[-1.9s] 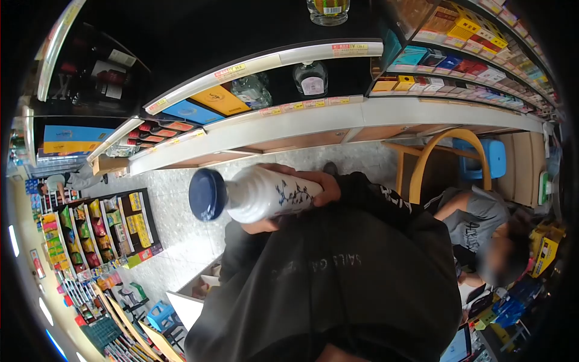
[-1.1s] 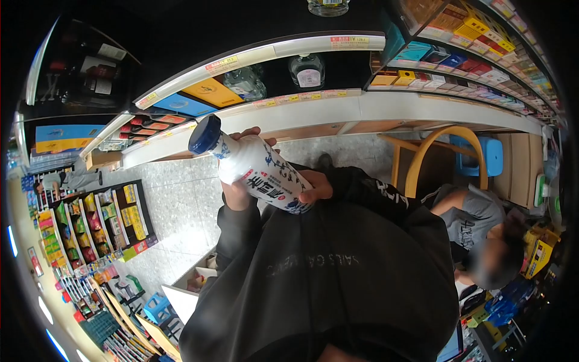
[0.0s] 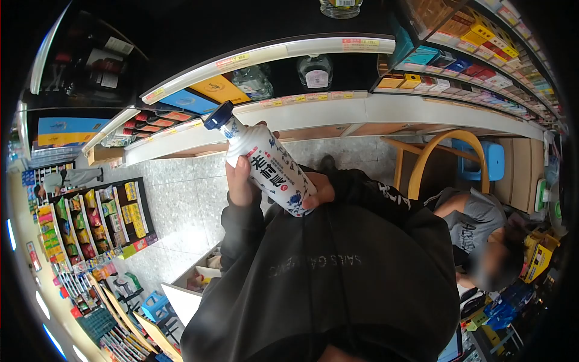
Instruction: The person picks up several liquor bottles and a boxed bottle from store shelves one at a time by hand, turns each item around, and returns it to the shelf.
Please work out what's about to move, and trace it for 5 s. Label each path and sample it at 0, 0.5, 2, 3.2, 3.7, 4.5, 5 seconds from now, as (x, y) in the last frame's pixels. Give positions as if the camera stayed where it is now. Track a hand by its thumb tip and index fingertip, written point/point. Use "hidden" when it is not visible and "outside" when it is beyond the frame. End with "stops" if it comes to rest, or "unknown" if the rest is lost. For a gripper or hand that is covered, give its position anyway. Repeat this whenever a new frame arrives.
white liquor bottle with blue cap: (268, 167) (271, 170) (283, 155) (279, 156) (279, 156) (282, 151) (287, 146)
left hand: (239, 161)/(250, 126) (241, 162)/(256, 131) (240, 123)/(270, 113) (236, 127)/(263, 116) (235, 127)/(266, 117) (243, 121)/(269, 109) (248, 109)/(270, 99)
right hand: (303, 208)/(281, 196) (306, 215)/(284, 201) (315, 201)/(288, 191) (308, 202)/(283, 190) (310, 193)/(281, 186) (312, 190)/(283, 180) (312, 191)/(287, 176)

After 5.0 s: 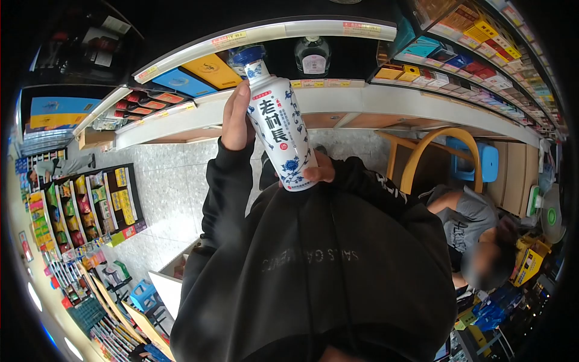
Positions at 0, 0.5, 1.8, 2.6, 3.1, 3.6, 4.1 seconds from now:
white liquor bottle with blue cap: (280, 127) (273, 120) (263, 127) (286, 137) (285, 132) (275, 134) (274, 130)
left hand: (241, 86)/(265, 79) (237, 68)/(263, 75) (236, 89)/(248, 74) (225, 73)/(254, 76) (233, 65)/(263, 63) (235, 61)/(257, 59) (227, 70)/(244, 70)
right hand: (304, 174)/(278, 159) (289, 181)/(287, 141) (284, 187)/(282, 150) (325, 189)/(279, 168) (315, 190)/(278, 163) (309, 176)/(268, 161) (327, 144)/(273, 162)

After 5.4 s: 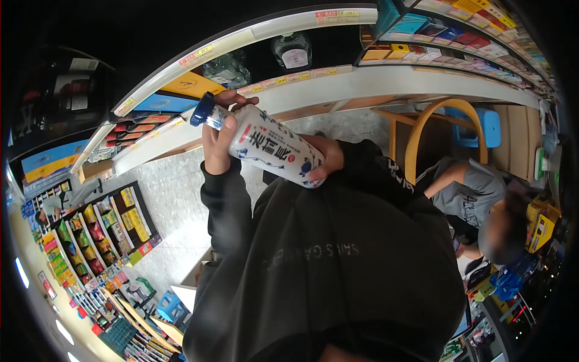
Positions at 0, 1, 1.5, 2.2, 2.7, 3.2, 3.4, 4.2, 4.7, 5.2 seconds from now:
white liquor bottle with blue cap: (268, 145) (280, 129) (300, 121) (340, 66) (345, 59) (340, 41) (336, 39) (329, 41) stops
left hand: (233, 120)/(235, 94) (284, 157)/(283, 135) (298, 143)/(306, 121) (349, 99)/(356, 64) (347, 73)/(345, 42) (344, 62)/(320, 27) (357, 87)/(345, 53) (308, 73)/(312, 59) unknown
right hand: (311, 179)/(280, 154) (282, 105)/(272, 103) (318, 90)/(291, 93) (352, 50)/(333, 49) (337, 52)/(334, 48) (320, 52)/(346, 30) (323, 44)/(343, 20) (332, 62)/(350, 49) (337, 135)/(338, 125) (333, 138)/(334, 128)

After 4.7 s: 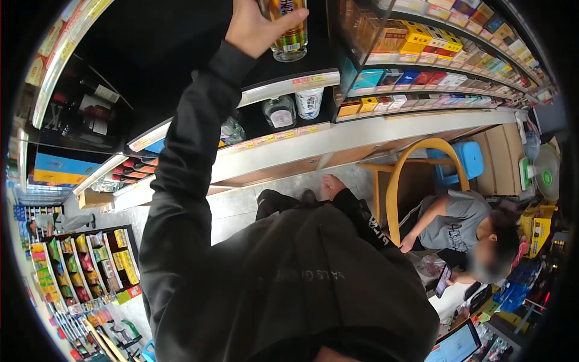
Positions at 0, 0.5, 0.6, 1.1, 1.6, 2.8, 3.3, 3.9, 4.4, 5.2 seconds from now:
clear liquor bottle with gold label: (287, 23) (290, 27) (288, 27) (187, 170) (239, 193) (244, 187) (245, 185) (245, 185) (242, 192) (241, 141)
left hand: (304, 12)/outside (312, 17)/outside (316, 41)/outside (187, 217)/(125, 131) (212, 161)/(221, 143) (223, 153)/(231, 139) (224, 154)/(234, 140) (221, 167)/(228, 163) (227, 192)/(224, 181) (249, 153)/(239, 145)
right hand: (320, 186)/(321, 178) (316, 189)/(317, 180) (311, 185)/(309, 177) (302, 165)/(257, 169) (267, 219)/(237, 217) (273, 202)/(240, 208) (273, 202)/(244, 206) (265, 216)/(258, 180) (271, 219)/(253, 189) (263, 138)/(252, 141)

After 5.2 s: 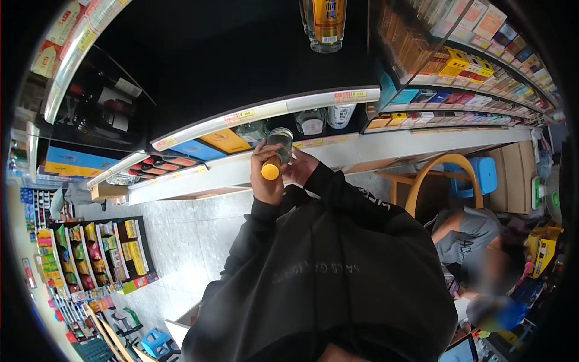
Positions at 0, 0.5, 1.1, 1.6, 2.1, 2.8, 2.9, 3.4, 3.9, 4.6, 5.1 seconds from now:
clear liquor bottle with gold label: (278, 150) (282, 138) (281, 124) (281, 119) stops
clear liquor bottle with gold label: (326, 20) (326, 20) (326, 20) (326, 20) (326, 20) (327, 9) (329, 10) (307, 110) (286, 186) (262, 202) (255, 213)
left hand: (283, 162)/(274, 154) (287, 145)/(279, 134) (276, 114)/(269, 110) (274, 105)/(270, 98) (315, 199)/(333, 163) outside (346, 5)/outside (354, 129)/(318, 102) (281, 151)/(267, 122) (226, 161)/(229, 170) (188, 178)/(199, 192)
right hand: (295, 146)/(283, 148) (295, 135)/(285, 138) (288, 132)/(281, 131) (281, 123)/(279, 122) (326, 173)/(322, 171) (332, 191)/(326, 185) (330, 192)/(326, 186) (326, 183)/(309, 173) (336, 193)/(276, 213) (288, 237)/(287, 191) (303, 235)/(273, 239)

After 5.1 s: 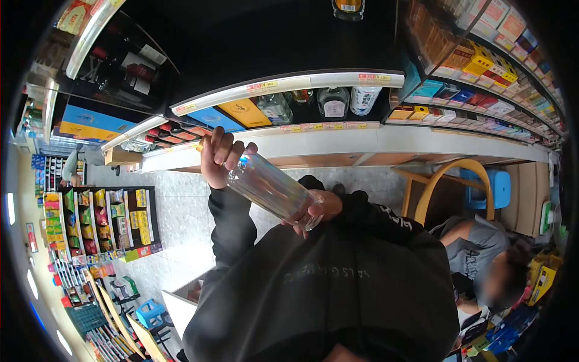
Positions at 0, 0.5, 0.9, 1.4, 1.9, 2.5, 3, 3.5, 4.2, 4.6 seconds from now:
clear liquor bottle with gold label: (267, 186) (269, 189) (268, 198) (275, 230) (296, 198) (289, 194) (284, 183) (285, 175) (293, 176) (289, 179)
left hand: (203, 138)/(213, 153) (214, 146)/(222, 151) (230, 171)/(228, 169) (264, 219)/(262, 208) (283, 184)/(276, 174) (267, 155)/(268, 151) (263, 138)/(272, 131) (265, 130)/(274, 121) (272, 133)/(283, 126) (266, 137)/(279, 129)
right hand: (312, 211)/(281, 213) (305, 220)/(286, 208) (298, 222)/(289, 198) (304, 245)/(283, 225) (304, 212)/(306, 188) (299, 214)/(295, 198) (299, 216)/(289, 197) (302, 219)/(287, 191) (315, 224)/(292, 197) (309, 232)/(285, 202)

